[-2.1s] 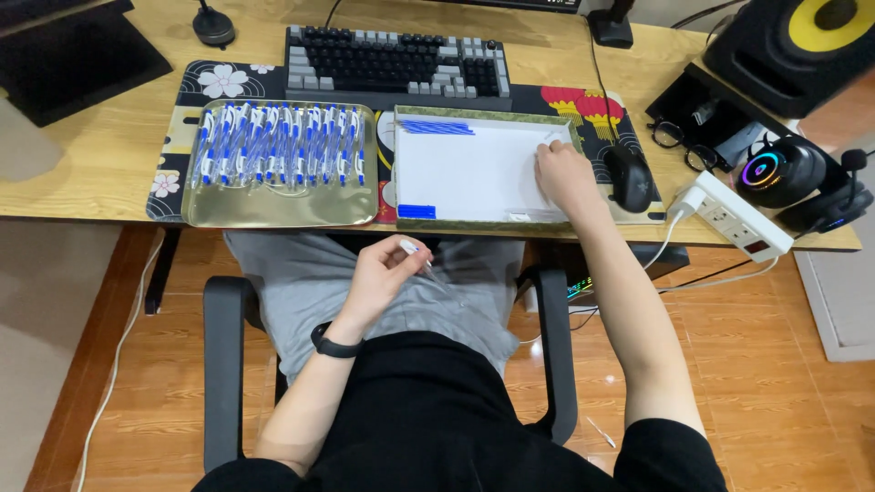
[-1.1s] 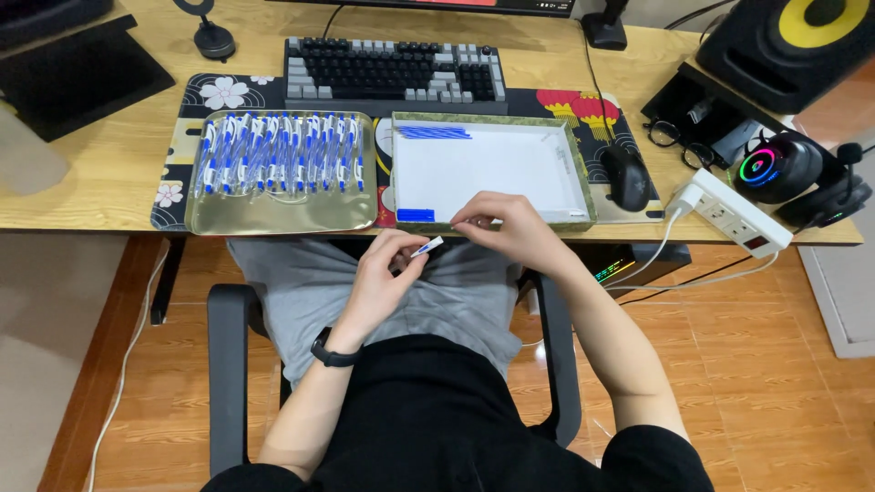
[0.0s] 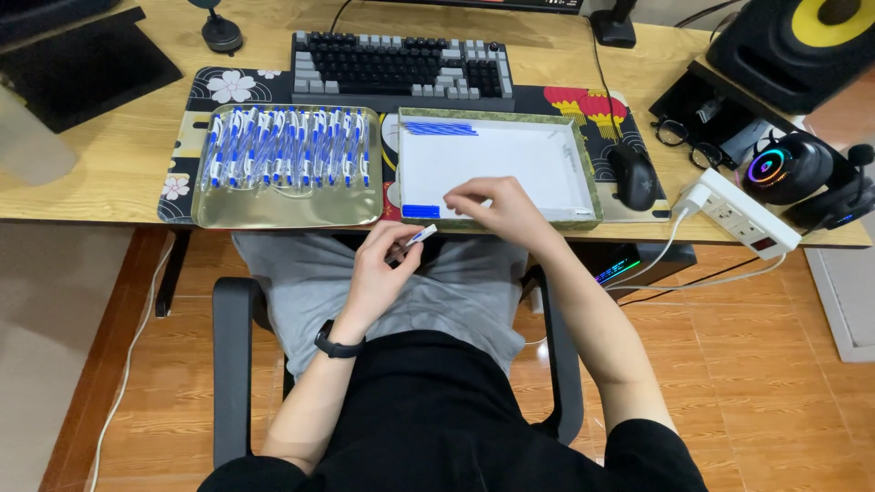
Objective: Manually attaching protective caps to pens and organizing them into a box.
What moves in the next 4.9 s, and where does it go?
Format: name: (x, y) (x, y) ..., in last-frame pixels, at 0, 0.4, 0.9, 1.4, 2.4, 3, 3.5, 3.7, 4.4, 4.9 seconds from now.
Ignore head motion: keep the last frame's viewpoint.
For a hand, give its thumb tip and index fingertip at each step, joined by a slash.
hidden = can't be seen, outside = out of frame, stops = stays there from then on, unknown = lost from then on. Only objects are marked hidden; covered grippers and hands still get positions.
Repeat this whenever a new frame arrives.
clear pen barrel with white clip: (416, 239) (419, 239) (415, 240) (404, 236) (386, 242) (415, 254) (417, 257) (417, 257) (385, 238) (394, 240)
thin blue ink refill: hidden hidden (441, 131) (436, 127) (445, 244) (468, 231) (472, 231) (468, 233) hidden hidden
left hand: (421, 245)/(422, 228) (420, 245)/(423, 233) (418, 247)/(420, 234) (406, 242)/(410, 229) (412, 243)/(410, 236) (425, 256)/(436, 235) (427, 260)/(439, 240) (428, 264)/(440, 243) (399, 240)/(392, 206) (407, 242)/(410, 219)
right hand: (449, 201)/(442, 199) (450, 146)/(454, 143) (453, 134)/(454, 133) (451, 140)/(455, 134) (464, 250)/(456, 243) (493, 217)/(483, 211) (497, 218)/(487, 212) (488, 220)/(480, 214) (426, 205)/(425, 202) (431, 208)/(428, 202)

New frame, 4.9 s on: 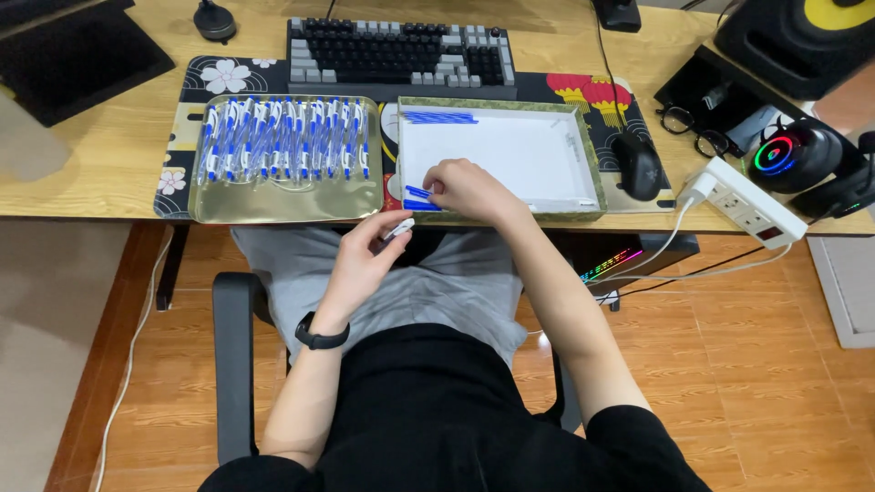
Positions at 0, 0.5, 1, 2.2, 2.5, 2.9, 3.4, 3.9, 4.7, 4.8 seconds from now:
clear pen barrel with white clip: (395, 232) (391, 232) (409, 249) (414, 253) (413, 252) (415, 254) (420, 257) (426, 246) stops
short blue pen cap: (420, 193) (423, 174) (487, 213) (443, 241) (437, 242) (432, 246) (438, 251) hidden hidden hidden
left hand: (408, 234)/(411, 212) (403, 233)/(407, 208) (426, 246)/(431, 234) (431, 249)/(434, 239) (431, 249)/(432, 239) (432, 252)/(431, 230) (438, 263)/(434, 231) (417, 249)/(430, 238) (423, 252)/(434, 244) (424, 251)/(435, 243)
right hand: (432, 199)/(429, 193) (434, 187)/(424, 171) (476, 224)/(475, 217) (447, 244)/(440, 235) (447, 239)/(444, 229) (437, 247)/(436, 243) (435, 256)/(431, 251) (445, 246)/(444, 240) (450, 239)/(428, 248) (453, 237)/(428, 246)

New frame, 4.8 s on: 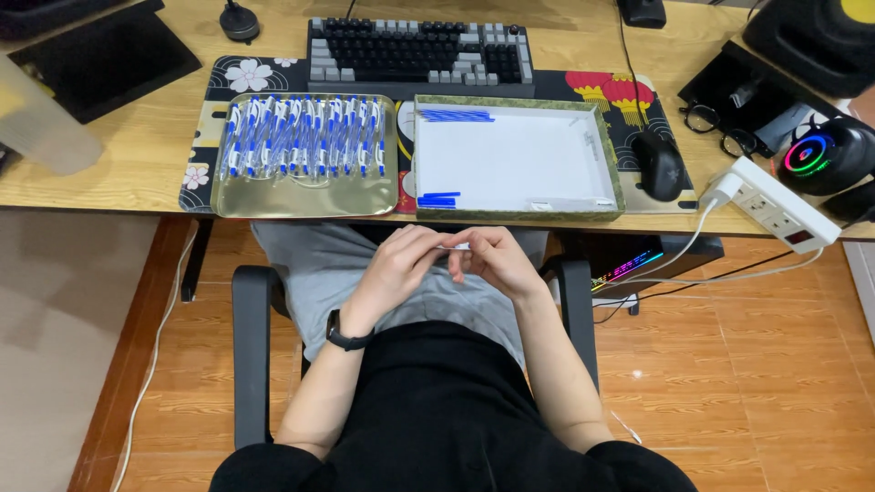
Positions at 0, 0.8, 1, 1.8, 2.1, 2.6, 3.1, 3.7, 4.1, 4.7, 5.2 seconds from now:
clear pen barrel with white clip: (447, 247) (447, 238) (450, 237) (335, 161) (232, 126) (234, 128) (236, 136) stops
clear pen barrel with white clip: hidden hidden hidden hidden hidden (553, 200) (555, 202) (556, 204) (555, 203) (561, 181) (446, 249)
left hand: (442, 246)/(453, 239) (441, 240)/(450, 227) (441, 240)/(447, 223) (339, 179)/(336, 162) (232, 134)/(230, 121) (237, 127)/(230, 116) (316, 167)/(322, 155) (343, 197)/(352, 183) (351, 199)/(360, 186) (358, 203)/(367, 190) (455, 257)/(454, 239)
right hand: (472, 234)/(446, 242) (473, 222)/(445, 228) (471, 222)/(448, 228) (500, 208)/(477, 212) (498, 209)/(477, 214) (499, 209)/(478, 217) (522, 182)/(513, 178) (554, 203)/(555, 195) (555, 210)/(553, 195) (557, 183)/(552, 175) (456, 250)/(457, 244)

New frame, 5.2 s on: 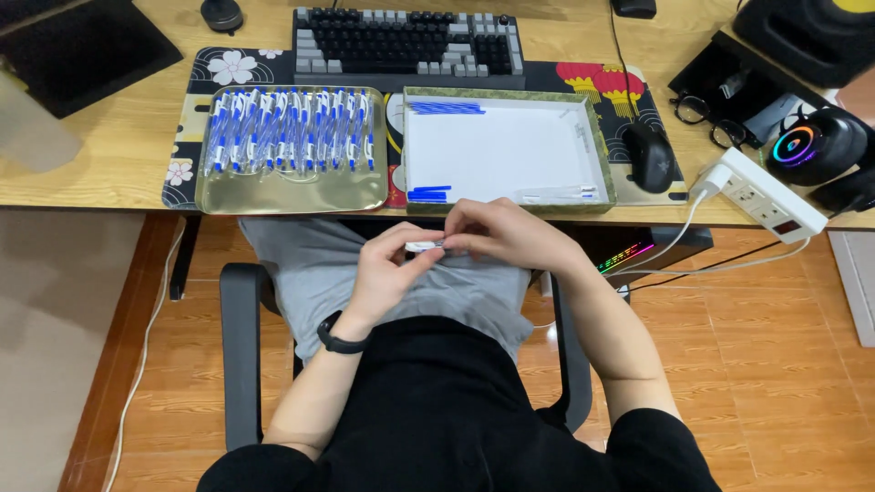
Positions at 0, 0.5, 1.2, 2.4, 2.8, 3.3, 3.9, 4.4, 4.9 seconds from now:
clear pen barrel with white clip: (435, 246) (406, 233) (403, 222) (426, 236) stops
left hand: (444, 253)/(443, 235) (382, 215)/(403, 212) (400, 219)/(420, 240) (431, 242)/(438, 227) stops
right hand: (445, 247)/(446, 240) (573, 124)/(571, 128) (571, 132)/(577, 129) (453, 230)/(449, 221) (450, 230)/(448, 219) (451, 230)/(449, 219) (445, 226)/(439, 204) (506, 141)/(496, 129) (524, 142)/(526, 118)

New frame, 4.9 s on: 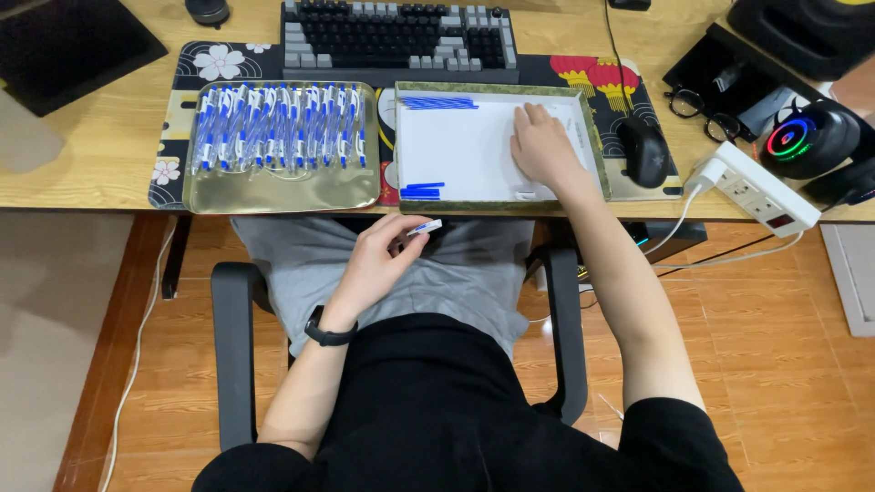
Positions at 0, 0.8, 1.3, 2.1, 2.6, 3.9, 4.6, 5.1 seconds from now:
clear pen barrel with white clip: (420, 230) (417, 229) (401, 221) (383, 231) (388, 236) (391, 229) stops
thin blue ink refill: hidden (445, 100) (446, 96) (453, 197) (445, 211) hidden hidden hidden
left hand: (423, 238)/(429, 221) (421, 236)/(430, 223) (406, 228)/(413, 203) (401, 227)/(403, 217) (410, 231)/(416, 223) (405, 229)/(406, 201) (411, 231)/(417, 215) (411, 230)/(419, 212)
right hand: (517, 135)/(518, 111) (460, 105)/(461, 104) (468, 118)/(461, 113) (473, 193)/(461, 188) (464, 206)/(454, 196) (451, 165)/(441, 164) (428, 188)/(427, 186) (426, 190)/(426, 186)

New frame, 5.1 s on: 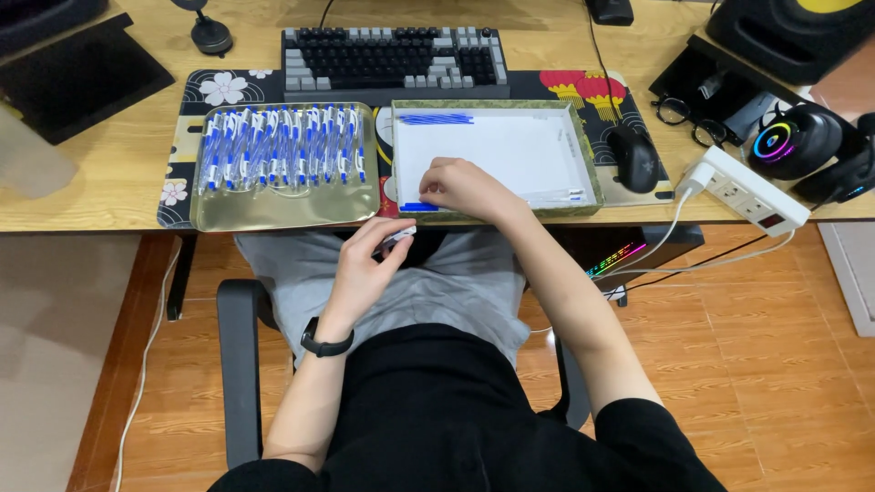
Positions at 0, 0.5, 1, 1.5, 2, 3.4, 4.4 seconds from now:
clear pen barrel with white clip: (396, 236) (394, 236) (393, 237) (408, 251) (399, 251) (406, 248) (421, 245)
short blue pen cap: (421, 204) (421, 195) (439, 168) (439, 238) (433, 238) (425, 244) hidden
left hand: (410, 238)/(417, 220) (407, 237)/(414, 221) (404, 239)/(413, 222) (428, 251)/(429, 240) (421, 246)/(422, 237) (421, 251)/(426, 234) (410, 248)/(419, 238)
right hand: (424, 200)/(423, 196) (426, 197)/(426, 193) (446, 177)/(433, 164) (440, 241)/(439, 226) (432, 242)/(431, 234) (431, 243)/(432, 238) (441, 246)/(446, 241)

